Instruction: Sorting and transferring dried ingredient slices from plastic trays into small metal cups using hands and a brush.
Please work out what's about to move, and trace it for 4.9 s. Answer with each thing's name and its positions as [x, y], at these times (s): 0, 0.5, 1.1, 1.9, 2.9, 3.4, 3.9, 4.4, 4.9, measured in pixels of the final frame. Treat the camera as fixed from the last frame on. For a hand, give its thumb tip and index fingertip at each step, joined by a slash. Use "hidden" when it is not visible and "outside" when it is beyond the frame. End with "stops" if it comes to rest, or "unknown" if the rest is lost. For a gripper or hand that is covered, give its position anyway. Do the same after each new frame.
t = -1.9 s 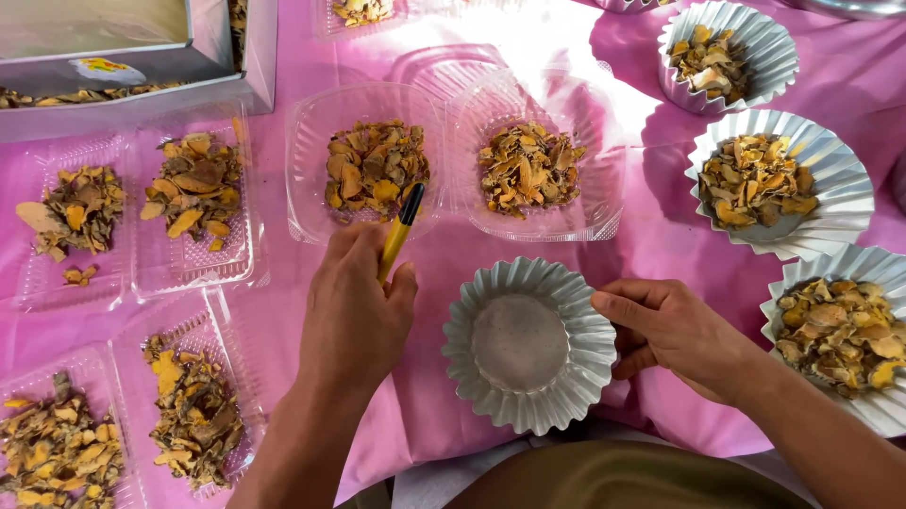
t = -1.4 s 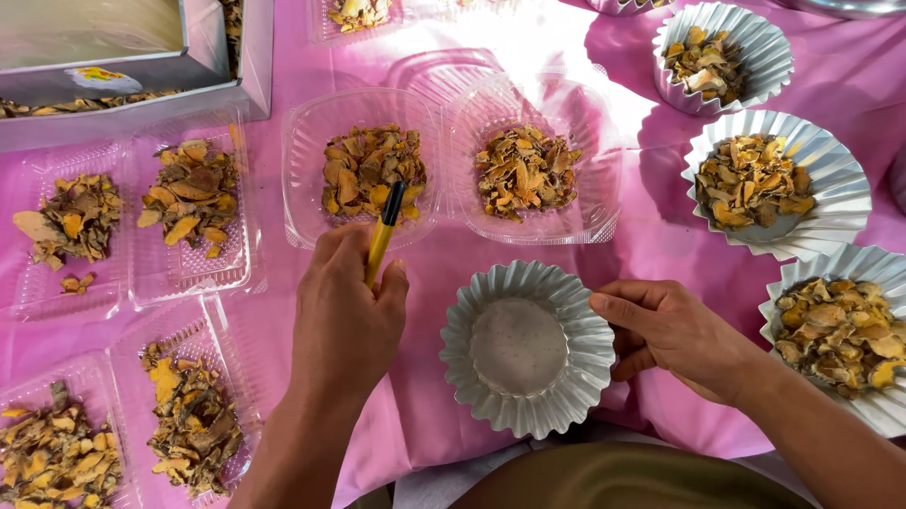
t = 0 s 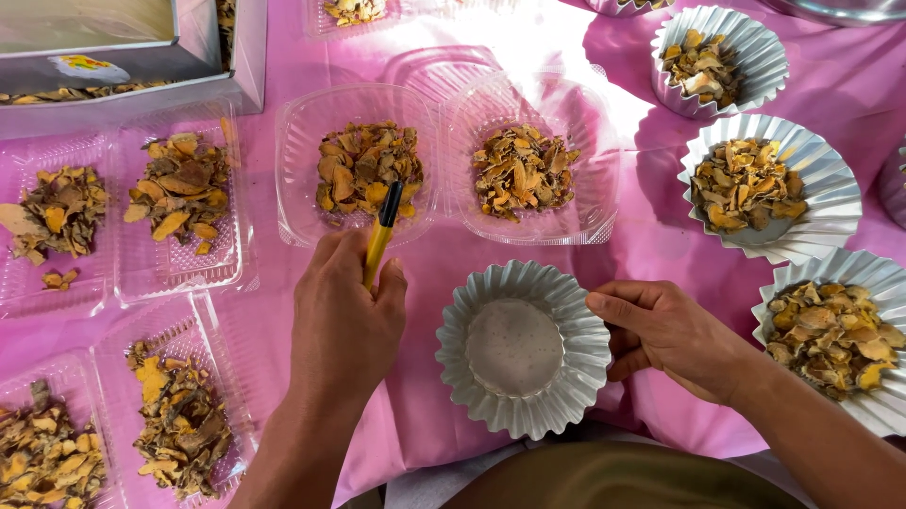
yellow-handled paintbrush: [377, 249] [375, 255] [372, 255] [371, 257] [255, 242] [294, 290] [301, 364] [278, 382] [314, 360]
left hand: [392, 262]/[386, 259] [391, 266]/[382, 266] [388, 267]/[382, 262] [387, 269]/[379, 282] [275, 199]/[346, 257] [306, 249]/[350, 227] [319, 333]/[341, 291] [293, 352]/[317, 304] [330, 331]/[352, 282]
right hand: [588, 301]/[591, 328] [588, 300]/[589, 328] [588, 300]/[587, 328] [588, 299]/[578, 326] [585, 303]/[593, 334] [586, 306]/[596, 330] [641, 264]/[617, 276] [600, 191]/[598, 197] [516, 167]/[521, 158]

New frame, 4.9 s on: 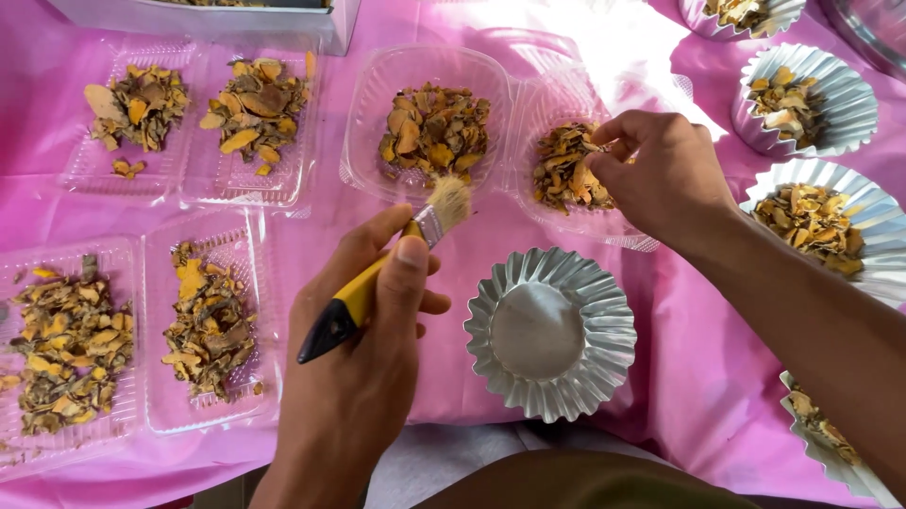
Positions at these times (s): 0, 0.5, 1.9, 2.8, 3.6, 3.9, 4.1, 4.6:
yellow-handled paintbrush: [379, 274] [396, 276] [258, 270] [441, 144] [467, 162] [478, 180] [479, 154] [539, 123]
broad rounded dried slice: hidden hidden [418, 115] [551, 111] [645, 118] [640, 119] [625, 121] [639, 116]
left hand: [409, 245]/[424, 215] [429, 250]/[440, 222] [280, 234]/[291, 188] [474, 117]/[492, 102] [492, 172]/[489, 132] [505, 190]/[497, 149] [513, 141]/[508, 116] [568, 114]/[575, 146]
right hand: [589, 155]/[594, 148] [585, 170]/[567, 134] [427, 102]/[426, 119] [570, 113]/[554, 69] [661, 119]/[654, 116] [656, 118]/[654, 107] [645, 122]/[628, 100] [657, 129]/[632, 103]

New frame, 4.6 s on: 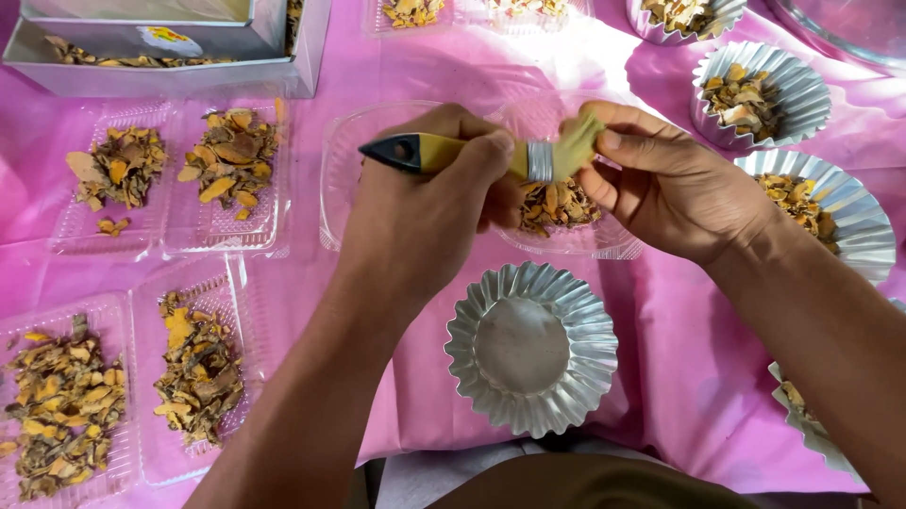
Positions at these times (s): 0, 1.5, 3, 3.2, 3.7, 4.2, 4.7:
yellow-handled paintbrush: [474, 154] [482, 134] [497, 119] [480, 98] [459, 97] [507, 116] [502, 94]
broad rounded dried slice: [585, 131] hidden [602, 145] [594, 135] [613, 120] [612, 124] [644, 95]
left hand: [500, 143]/[511, 171] [494, 118]/[512, 136] [526, 102]/[529, 129] [505, 81]/[514, 98] [483, 88]/[494, 103] [523, 107]/[528, 131] [527, 77]/[530, 101]
right hand: [602, 142]/[577, 119] [609, 157]/[607, 113] [603, 153]/[610, 107] [609, 156]/[610, 113] [620, 128]/[623, 127] [627, 119]/[611, 121] [662, 88]/[641, 76]

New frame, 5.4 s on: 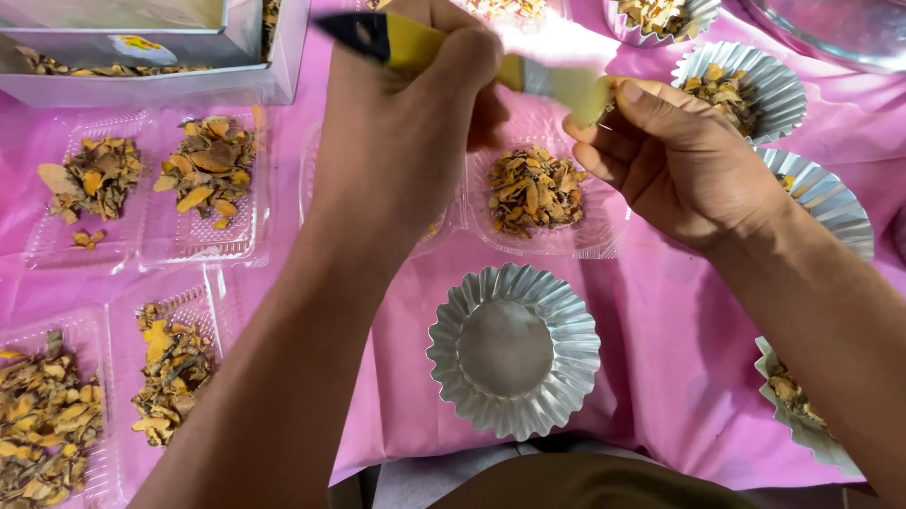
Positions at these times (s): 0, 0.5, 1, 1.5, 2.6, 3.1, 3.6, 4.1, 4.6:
yellow-handled paintbrush: [464, 59] [440, 74] [427, 91] [433, 101] [425, 122] [411, 117] [415, 117] stops
broad rounded dried slice: [609, 96] [584, 112] [579, 123] [566, 136] [571, 138] [572, 128] stops
left hand: [477, 61]/[485, 94] [461, 59]/[456, 82] [430, 78]/[444, 95] [433, 77]/[437, 103] [441, 98]/[426, 135] [426, 105]/[423, 138] [431, 108]/[404, 140] [436, 110]/[408, 140] [436, 100]/[421, 131]
right hand: [624, 95]/[610, 86] [602, 109]/[587, 100] [600, 129]/[591, 103] [591, 134]/[584, 109] [602, 117]/[573, 124] [603, 109]/[579, 113] stops

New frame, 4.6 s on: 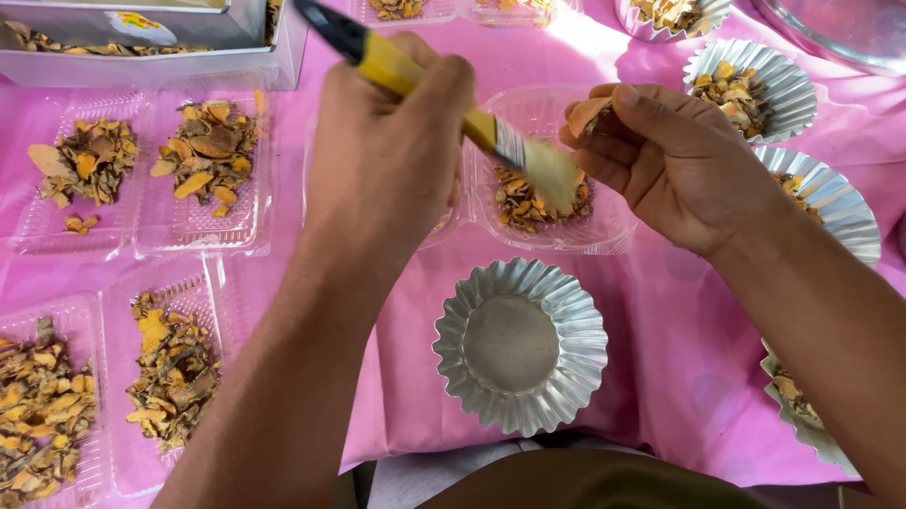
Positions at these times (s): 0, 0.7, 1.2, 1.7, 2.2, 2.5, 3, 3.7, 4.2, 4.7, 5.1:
yellow-handled paintbrush: [439, 100] [446, 95] [442, 103] [447, 105] [458, 102] [460, 104] [448, 65] [443, 36] [373, 86] [352, 86] [340, 95]
broad rounded dried slice: [587, 116] [580, 129] [586, 122] [589, 124] [585, 122] [598, 114] [613, 109] [609, 93] [518, 317] [518, 376] [518, 376]
left hand: [456, 86]/[442, 117] [465, 82]/[443, 114] [460, 90]/[450, 130] [462, 94]/[456, 121] [470, 95]/[442, 133] [473, 86]/[470, 134] [472, 40]/[496, 101] [476, 10]/[492, 67] [390, 77]/[390, 100] [370, 75]/[377, 112] [363, 88]/[384, 121]
right hand: [624, 97]/[598, 100] [612, 111]/[579, 99] [611, 101]/[577, 121] [615, 98]/[581, 130] [618, 94]/[581, 106] [625, 83]/[602, 109] [623, 89]/[591, 82] [632, 78]/[605, 96] [526, 337]/[523, 332] [600, 202]/[539, 188] [532, 213]/[531, 177]

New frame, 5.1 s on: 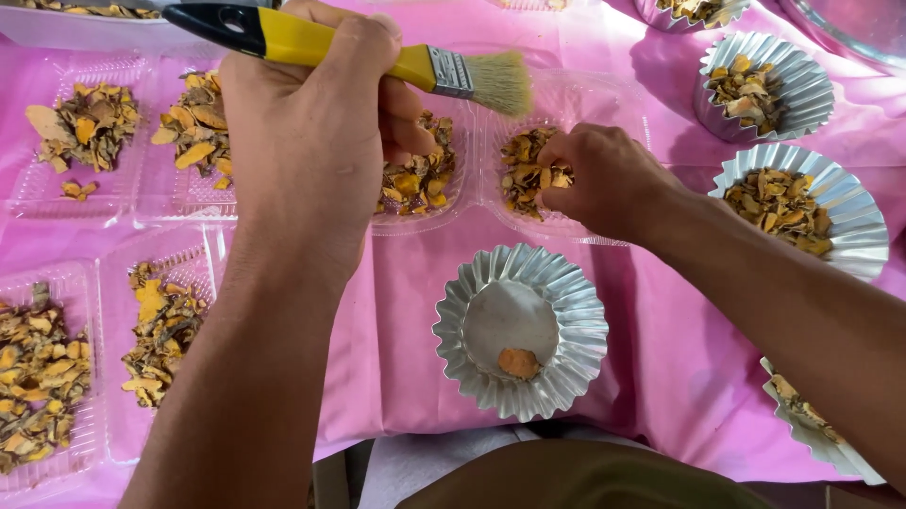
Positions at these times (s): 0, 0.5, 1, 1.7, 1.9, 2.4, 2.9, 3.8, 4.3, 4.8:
yellow-handled paintbrush: [354, 54] [401, 59] [485, 50] [486, 68] [505, 59] [492, 48] [464, 36] [379, 116] [365, 121] [451, 86]
narrow orange dried slice: hidden [554, 147] [601, 118] [599, 93] [596, 95] [596, 103] [612, 85] [556, 258] [504, 327] [504, 327]
left hand: [378, 48]/[398, 84] [427, 50]/[414, 74] [502, 28]/[506, 58] [500, 57]/[465, 93] [526, 60]/[526, 93] [524, 22]/[534, 67] [490, 8]/[512, 39] [396, 101]/[402, 132] [378, 105]/[393, 128] [473, 79]/[490, 99]
right hand: [540, 198]/[540, 161] [575, 149]/[564, 152] [610, 109]/[623, 111] [594, 112]/[606, 101] [591, 111]/[606, 102] [592, 112]/[596, 105] [615, 113]/[622, 95] [574, 271]/[558, 255] [554, 178]/[562, 175] [568, 141]/[575, 142]

